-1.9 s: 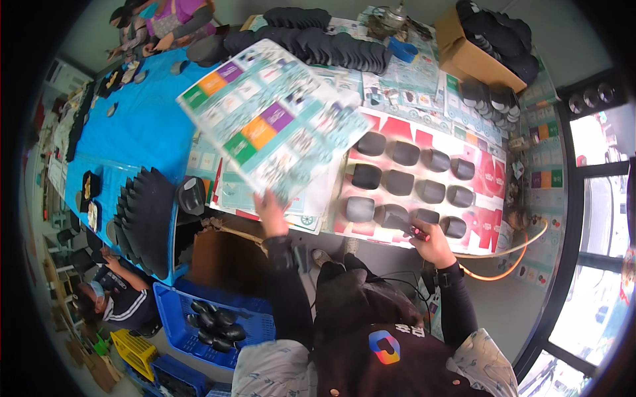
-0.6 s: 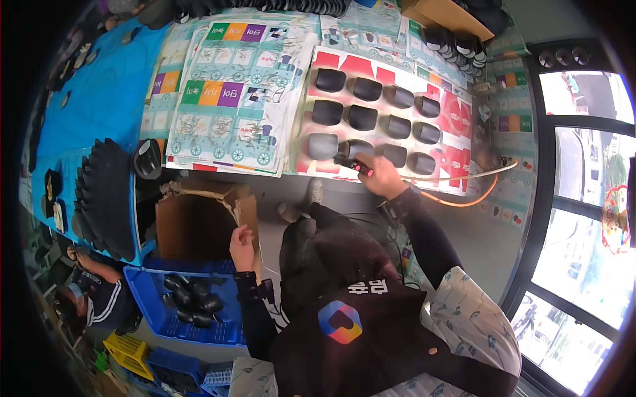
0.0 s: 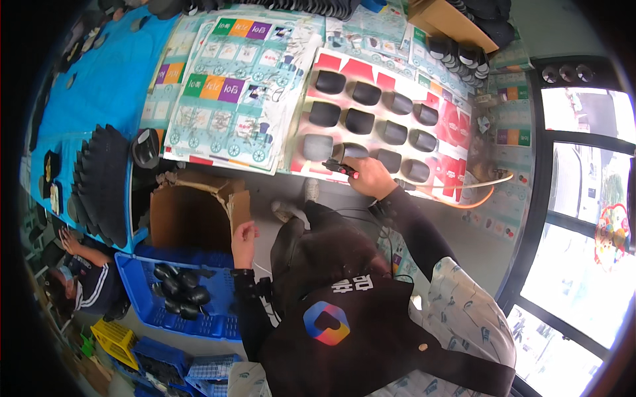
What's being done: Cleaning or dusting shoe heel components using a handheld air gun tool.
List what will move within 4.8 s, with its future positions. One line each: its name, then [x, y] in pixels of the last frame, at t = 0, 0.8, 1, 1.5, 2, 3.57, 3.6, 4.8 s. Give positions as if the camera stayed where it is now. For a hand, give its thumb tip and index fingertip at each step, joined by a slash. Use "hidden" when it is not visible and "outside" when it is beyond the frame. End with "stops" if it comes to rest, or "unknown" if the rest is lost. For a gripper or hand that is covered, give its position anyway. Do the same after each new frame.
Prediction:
black and red air gun with hoses: [341, 168] [357, 123] [348, 123] [341, 128] [367, 146] [352, 111] [351, 107] [347, 90]
left hand: [251, 228]/[253, 224] [254, 226]/[256, 222] [254, 226]/[256, 223] [255, 236]/[257, 233] [306, 176]/[300, 160] [253, 242]/[251, 236] stops
right hand: [354, 174]/[345, 165] [367, 132]/[361, 123] [360, 130]/[353, 123] [351, 133]/[346, 125] [374, 154]/[371, 146] [359, 117]/[355, 106] [358, 114]/[354, 106] [358, 95]/[357, 100]

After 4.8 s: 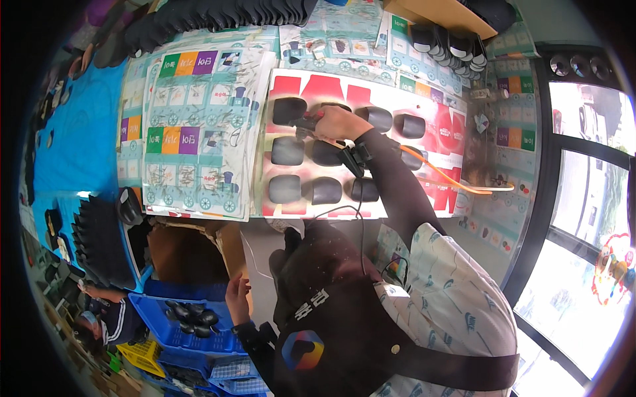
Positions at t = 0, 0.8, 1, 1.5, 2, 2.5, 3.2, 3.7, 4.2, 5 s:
black and red air gun with hoses: [306, 122] [310, 137] [303, 152] [302, 169] [308, 170] [311, 163] [311, 124] [317, 114] [315, 115] [307, 125]
left hand: [242, 281]/[242, 275] [248, 286]/[247, 280] [250, 288]/[249, 281] [253, 291]/[252, 284] [252, 292]/[251, 285] [252, 291]/[251, 284] [248, 279]/[249, 274] [246, 275]/[245, 268] [245, 274]/[246, 269] [249, 280]/[248, 273]
right hand: [319, 128]/[321, 131] [315, 155]/[318, 152] [309, 161]/[306, 151] [311, 175]/[303, 166] [318, 177]/[310, 167] [322, 169]/[319, 164] [321, 136]/[314, 124] [324, 117]/[315, 111] [321, 118]/[315, 112] [317, 131]/[305, 117]

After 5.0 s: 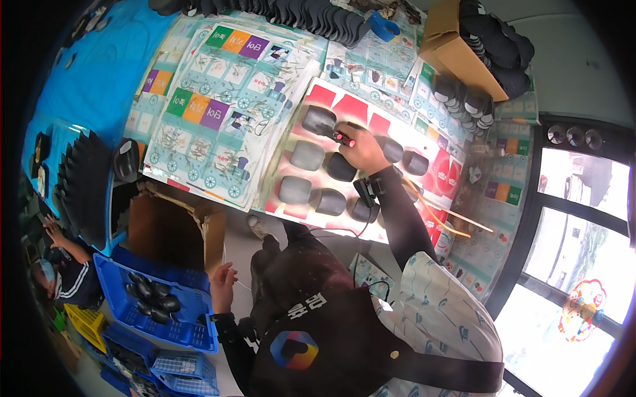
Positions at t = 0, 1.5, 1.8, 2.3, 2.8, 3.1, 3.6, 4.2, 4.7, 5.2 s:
black and red air gun with hoses: [338, 136] [347, 131] [343, 103] [342, 97] [345, 95] [352, 98] [358, 102] [352, 109] [380, 145] [390, 153]
right hand: [346, 144]/[338, 129] [354, 139]/[351, 124] [352, 113]/[350, 112] [352, 108]/[350, 107] [355, 105]/[349, 104] [361, 105]/[358, 111] [364, 115]/[367, 120] [356, 124]/[356, 121] [387, 150]/[383, 143] [393, 160]/[388, 150]

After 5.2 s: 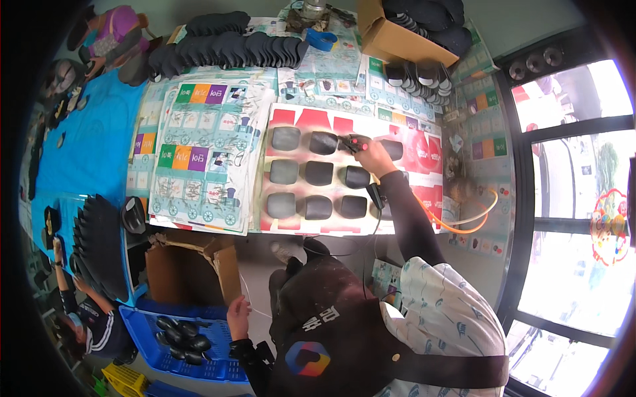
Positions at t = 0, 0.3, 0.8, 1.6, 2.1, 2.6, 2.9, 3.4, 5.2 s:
black and red air gun with hoses: [353, 144] [343, 147] [337, 150] [346, 152] [338, 149] [332, 119] [328, 115] [336, 114] [360, 149]
left hand: [243, 302]/[244, 298] [256, 298]/[255, 292] [262, 304]/[261, 298] [265, 304]/[264, 298] [266, 299]/[265, 294] [263, 293]/[263, 290] [261, 289]/[261, 286] stops
right hand: [357, 149]/[351, 142] [352, 152]/[344, 144] [348, 156]/[342, 148] [357, 157]/[350, 148] [347, 151]/[342, 149] [346, 124]/[344, 125] [342, 120]/[341, 126] [349, 123]/[350, 128] [365, 162]/[364, 156]

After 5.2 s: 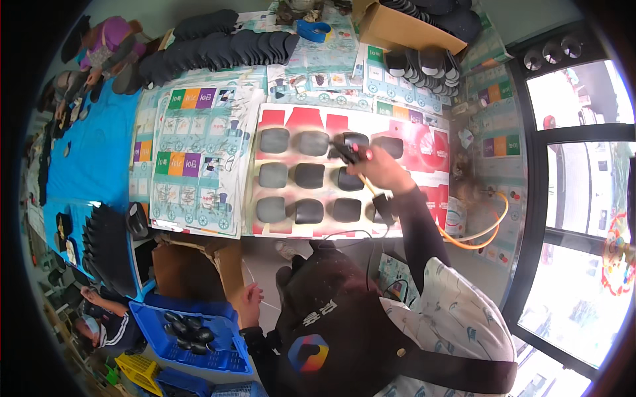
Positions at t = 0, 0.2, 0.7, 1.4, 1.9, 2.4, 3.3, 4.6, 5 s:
black and red air gun with hoses: [348, 153] [347, 191] [329, 175] [332, 180] [327, 183] [326, 192] [334, 191] [315, 148] [322, 147]
right hand: [353, 168]/[353, 160] [348, 208]/[347, 191] [336, 183]/[337, 176] [339, 188]/[336, 182] [336, 191]/[329, 183] [336, 197]/[330, 190] [345, 193]/[340, 188] [329, 151]/[324, 152] [334, 152]/[333, 153]

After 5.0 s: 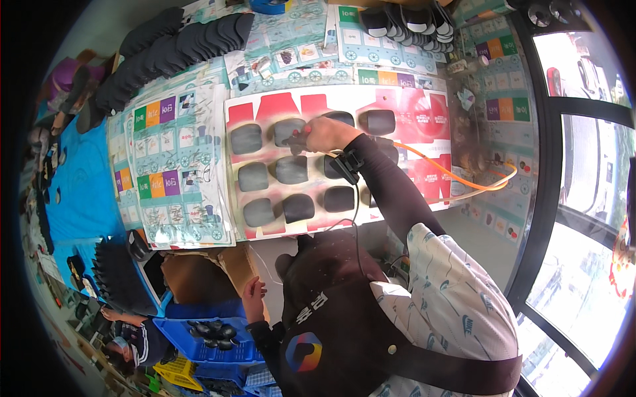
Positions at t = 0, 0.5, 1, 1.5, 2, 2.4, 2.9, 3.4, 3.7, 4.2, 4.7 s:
black and red air gun with hoses: [297, 140] [306, 140] [313, 143] [314, 148] [302, 163] [330, 227] [325, 225] [327, 220] [335, 216] [323, 218] [322, 220]
left hand: [257, 283]/[258, 278] [261, 284]/[262, 279] [264, 285]/[264, 280] [269, 287]/[269, 281] [274, 289]/[273, 283] [272, 292]/[272, 286] [269, 310]/[268, 305] [267, 311]/[266, 307] [276, 308]/[273, 301] [249, 321]/[237, 320] [248, 325]/[243, 320]
right hand: [312, 145]/[312, 143] [322, 145]/[319, 141] [330, 151]/[332, 151] [328, 160]/[331, 159] [311, 169]/[310, 164] [335, 233]/[326, 225] [331, 231]/[322, 221] [332, 226]/[329, 219] [339, 226]/[327, 209] [335, 224]/[329, 222] [334, 228]/[331, 222]

